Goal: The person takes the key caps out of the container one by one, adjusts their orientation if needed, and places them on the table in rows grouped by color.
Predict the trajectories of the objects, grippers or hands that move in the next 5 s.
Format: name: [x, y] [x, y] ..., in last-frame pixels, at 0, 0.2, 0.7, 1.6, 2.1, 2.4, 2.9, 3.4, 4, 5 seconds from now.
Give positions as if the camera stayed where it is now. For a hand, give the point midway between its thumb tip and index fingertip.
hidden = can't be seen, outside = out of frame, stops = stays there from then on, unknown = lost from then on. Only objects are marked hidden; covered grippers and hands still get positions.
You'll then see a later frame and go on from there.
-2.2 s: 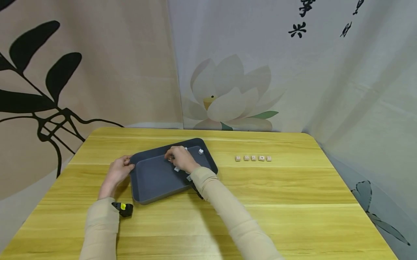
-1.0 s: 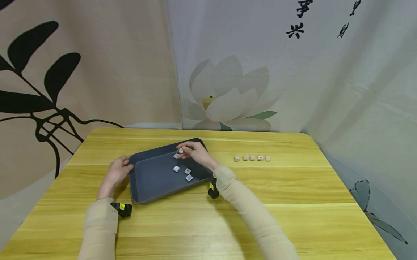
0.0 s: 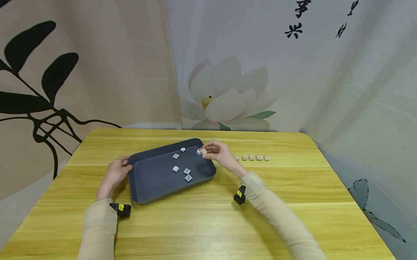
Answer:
pink key cap: [204, 151] [210, 152] [228, 153] [271, 152] [274, 158] stops
right hand: [198, 151] [204, 151] [222, 152] [265, 151] [267, 157] [268, 157] [264, 148] [219, 153] [185, 172] [183, 169]

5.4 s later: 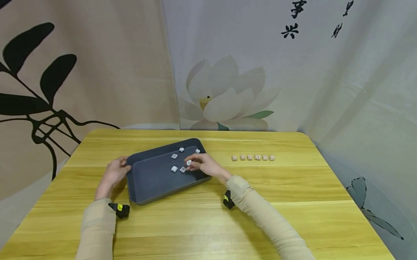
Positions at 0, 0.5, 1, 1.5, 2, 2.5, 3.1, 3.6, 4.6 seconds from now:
white key cap: [189, 162] [192, 158] [213, 158] [229, 163] [235, 167] stops
right hand: [184, 163] [187, 158] [208, 157] [224, 163] [230, 167] [232, 167] [229, 156] [188, 161] [179, 170]

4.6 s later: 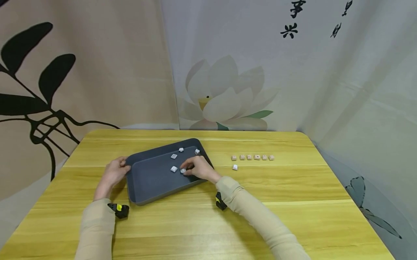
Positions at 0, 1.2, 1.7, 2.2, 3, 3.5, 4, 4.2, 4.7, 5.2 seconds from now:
white key cap: [183, 170] [184, 166] [189, 161] [210, 163] [243, 163] [245, 165] stops
right hand: [178, 170] [178, 167] [184, 161] [205, 162] [238, 163] [240, 165] [239, 167] [239, 164] [211, 156] [177, 166]

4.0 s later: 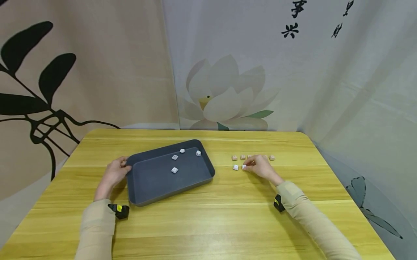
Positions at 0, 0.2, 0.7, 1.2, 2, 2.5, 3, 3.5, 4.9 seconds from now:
white key cap: [175, 170] [175, 170] [175, 170] [175, 170] [177, 173] [177, 175] [178, 174] [177, 173] [235, 158]
right hand: [240, 167] [240, 164] [212, 156] [177, 166] [171, 173] [171, 174] [173, 175] [172, 173] [231, 158]

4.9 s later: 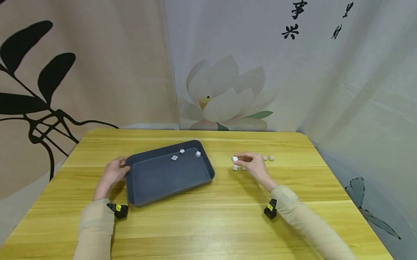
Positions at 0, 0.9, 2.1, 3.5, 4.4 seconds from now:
white key cap: [235, 159] [251, 166] hidden [252, 167] [252, 167]
white key cap: [198, 154] [198, 154] [198, 154] [199, 155] [209, 152]
right hand: [231, 159] [247, 166] [217, 151] [193, 155] [204, 151]

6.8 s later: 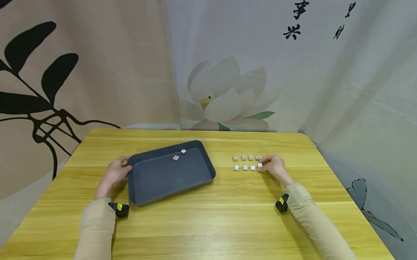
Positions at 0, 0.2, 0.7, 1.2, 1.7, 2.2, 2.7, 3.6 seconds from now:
right hand: [254, 166] [255, 167] [255, 166] [242, 149] [206, 148] [180, 152] [172, 157] [173, 157]

